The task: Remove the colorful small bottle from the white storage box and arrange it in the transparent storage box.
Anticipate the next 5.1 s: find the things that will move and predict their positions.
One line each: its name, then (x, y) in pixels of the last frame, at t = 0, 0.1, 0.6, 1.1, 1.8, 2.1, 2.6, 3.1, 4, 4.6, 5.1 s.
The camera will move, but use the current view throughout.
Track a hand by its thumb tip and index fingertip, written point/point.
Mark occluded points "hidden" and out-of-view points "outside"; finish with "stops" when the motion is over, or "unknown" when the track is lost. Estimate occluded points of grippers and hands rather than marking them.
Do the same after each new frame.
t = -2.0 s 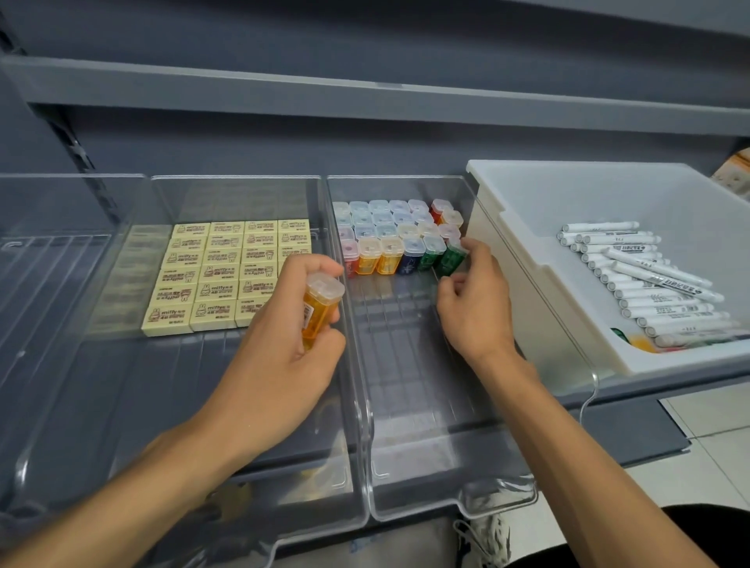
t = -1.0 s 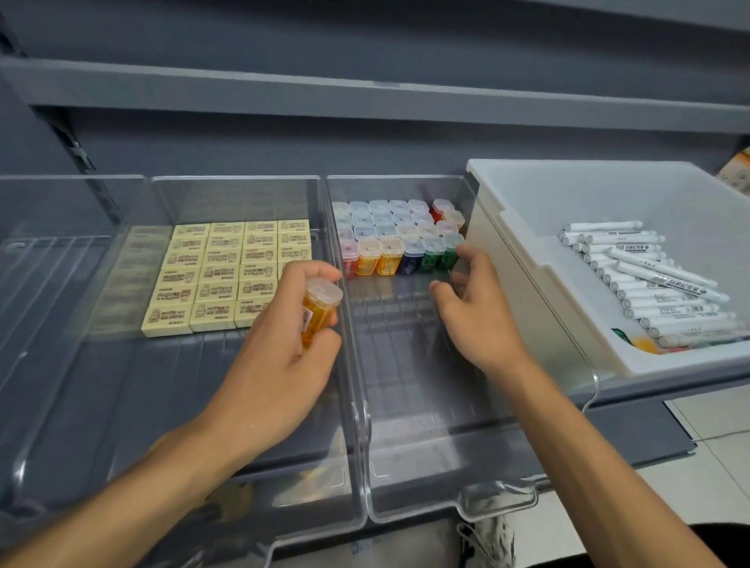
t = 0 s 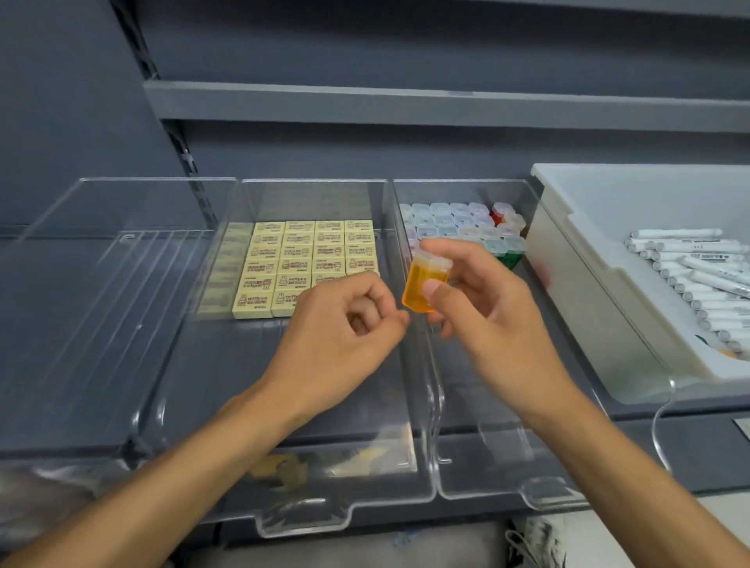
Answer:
small orange bottle with clear cap: (425, 281) (426, 278) (429, 278) (438, 270) (471, 260) (461, 246) (429, 273) (420, 265) (420, 263) (421, 269) (421, 274)
small orange bottle with clear cap: hidden (360, 352) (386, 328) (372, 319) (381, 317) (372, 310) (358, 299) (359, 296) (381, 304) (403, 295) (446, 260)
left hand: (409, 317)/(393, 328) (390, 316)/(392, 305) (399, 332)/(414, 280) (362, 291)/(397, 288) (406, 329)/(416, 290) (379, 268)/(399, 290) (360, 314)/(378, 294) (381, 312)/(383, 298) (400, 314)/(411, 290) (425, 318)/(417, 261) (434, 314)/(427, 270)
right hand: (421, 284)/(413, 249) (426, 280)/(415, 242) (429, 279)/(419, 247) (446, 271)/(428, 241) (463, 254)/(454, 250) (461, 245)/(443, 234) (430, 275)/(436, 252) (415, 277)/(427, 260) (417, 272)/(426, 264) (409, 298)/(424, 292) (454, 256)/(459, 240)

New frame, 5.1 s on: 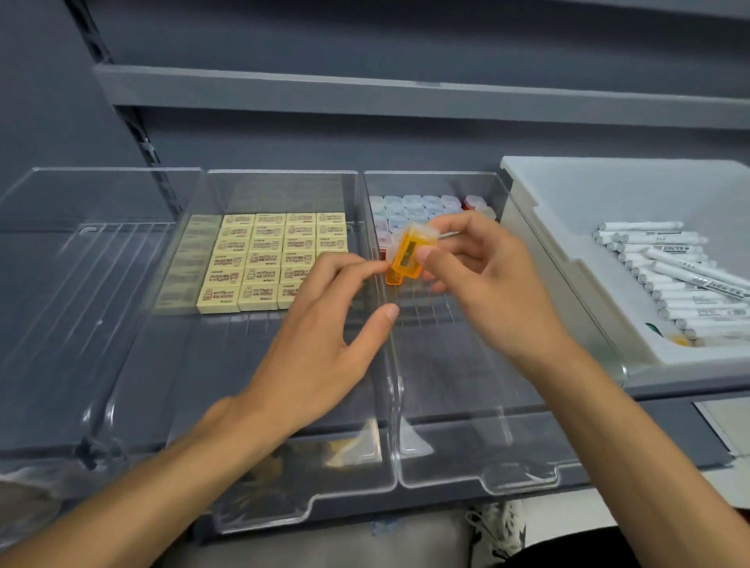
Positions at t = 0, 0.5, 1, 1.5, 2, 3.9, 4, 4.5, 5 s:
small orange bottle with clear cap: (411, 252) (418, 268) (405, 260) stops
small green bottle with clear cap: hidden hidden hidden hidden hidden (704, 354) (704, 354) (704, 354) (672, 362)
small orange bottle with clear cap: hidden hidden hidden hidden hidden (708, 351) (708, 351) (708, 351) (687, 363)
left hand: (396, 306)/(392, 262) (393, 307)/(390, 262) (394, 308)/(392, 265) (392, 284)/(393, 252) (611, 221)/(606, 192) (658, 358)/(661, 338) (661, 356)/(659, 331) (673, 361)/(716, 345) (637, 372)/(706, 359)
right hand: (418, 248)/(422, 232) (419, 269)/(426, 253) (402, 268)/(414, 260) (430, 257)/(436, 244) (667, 225)/(662, 223) (665, 215)/(648, 216) (668, 214)/(649, 213) (679, 213)/(660, 213) (675, 212)/(654, 214)

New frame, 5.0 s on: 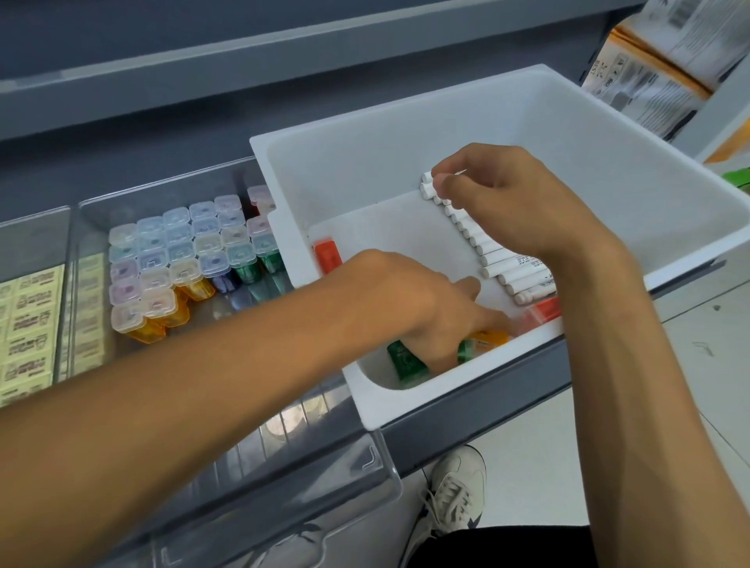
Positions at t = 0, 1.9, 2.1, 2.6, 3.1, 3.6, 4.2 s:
small green bottle with clear cap: (407, 361) hidden (374, 360) (239, 357) outside outside outside
small green bottle with clear cap: (465, 350) hidden hidden (436, 289) (49, 254) outside outside
small orange bottle with clear cap: (490, 338) hidden (435, 348) (458, 275) outside outside outside
right hand: (439, 171)/(428, 175) (427, 183)/(421, 191) (415, 186)/(420, 180) (427, 142)/(418, 153) (193, 122)/(181, 124) outside outside

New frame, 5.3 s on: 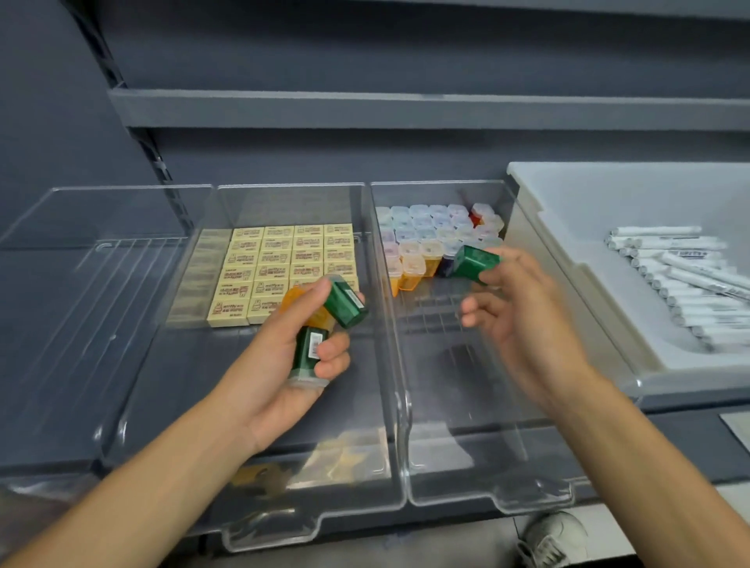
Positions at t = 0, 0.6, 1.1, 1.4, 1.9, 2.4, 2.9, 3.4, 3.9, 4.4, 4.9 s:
small green bottle with clear cap: (473, 263) (438, 271) (429, 270) (430, 272) hidden hidden hidden hidden (434, 272) stops
small green bottle with clear cap: (343, 301) (334, 277) (334, 276) (343, 284) (355, 294) (358, 291) (392, 270) (438, 279) (464, 277) (453, 269) (458, 271)
small orange bottle with clear cap: (305, 305) (301, 288) (307, 284) (314, 289) (324, 293) (325, 292) (318, 289) (338, 296) (355, 309) (356, 306) (378, 326)
small green bottle with clear cap: (311, 356) (305, 333) (315, 331) (322, 338) (333, 341) (334, 346) (328, 344) (331, 351) (335, 348) (340, 345) (344, 343)
left hand: (337, 281)/(349, 285) (331, 263)/(345, 266) (339, 261)/(349, 266) (347, 269)/(361, 268) (360, 272)/(366, 274) (362, 278)/(380, 271) (360, 272)/(364, 284) (352, 301)/(368, 293) (387, 315)/(388, 300) (390, 311)/(387, 300) (418, 338)/(411, 311)
right hand: (480, 273)/(470, 256) (434, 278)/(438, 256) (429, 280)/(442, 265) (432, 278)/(440, 262) (389, 297)/(390, 289) (364, 309)/(372, 270) (397, 292)/(399, 259) (432, 276)/(436, 255) (458, 279)/(471, 260) (455, 279)/(466, 256) (450, 286)/(460, 279)

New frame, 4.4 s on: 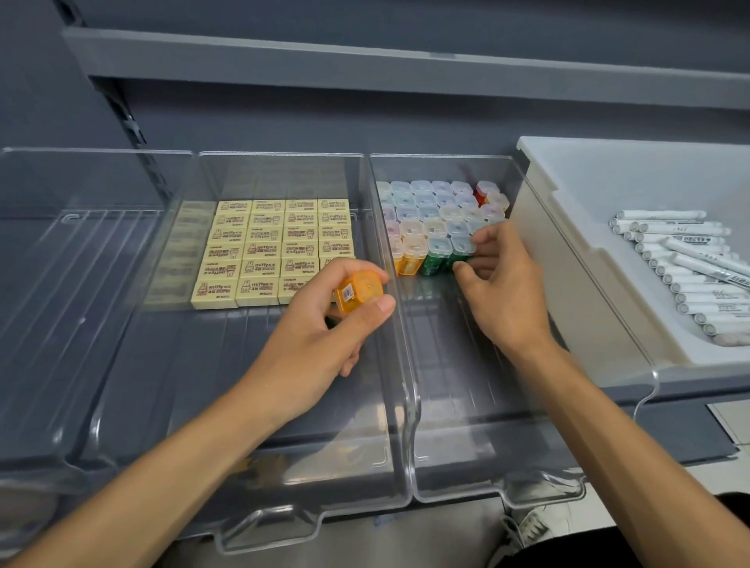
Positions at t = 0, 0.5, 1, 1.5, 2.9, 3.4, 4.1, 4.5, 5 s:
small orange bottle with clear cap: (359, 292) (384, 314) (397, 317) (434, 299) (481, 253) stops
small green bottle with clear cap: (342, 335) (347, 332) (366, 355) (358, 335) (361, 291) (406, 304) (470, 267) (507, 278) (504, 250)
left hand: (397, 297)/(392, 285) (430, 329)/(421, 298) (427, 335)/(404, 295) (431, 327)/(431, 290) (368, 312)/(394, 276) (429, 327)/(428, 271) (430, 327)/(431, 264) (427, 323)/(424, 270) (424, 322)/(428, 273)
right hand: (459, 262)/(472, 238) (460, 270)/(471, 264) (404, 317)/(410, 305) (427, 309)/(426, 296) (473, 271)/(501, 218) (435, 297)/(429, 303) (461, 264)/(474, 235) (504, 276)/(513, 249) (504, 258)/(508, 234)

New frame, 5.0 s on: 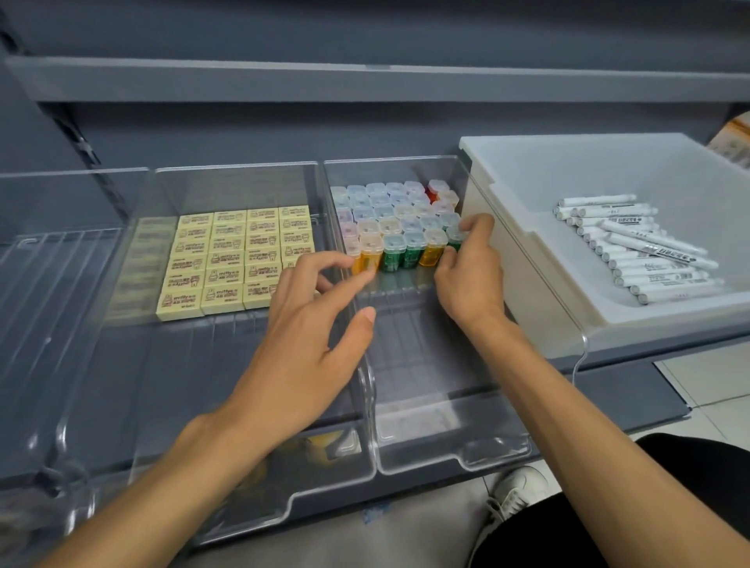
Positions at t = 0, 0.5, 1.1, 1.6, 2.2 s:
left hand: (374, 308)/(379, 265) (371, 310)/(381, 275) (374, 312)/(388, 278) (428, 271)/(447, 230) (636, 206)/(654, 167)
right hand: (454, 248)/(456, 225) (451, 250)/(464, 222) (450, 265)/(444, 236) (498, 258)/(480, 263) (724, 222)/(699, 212)

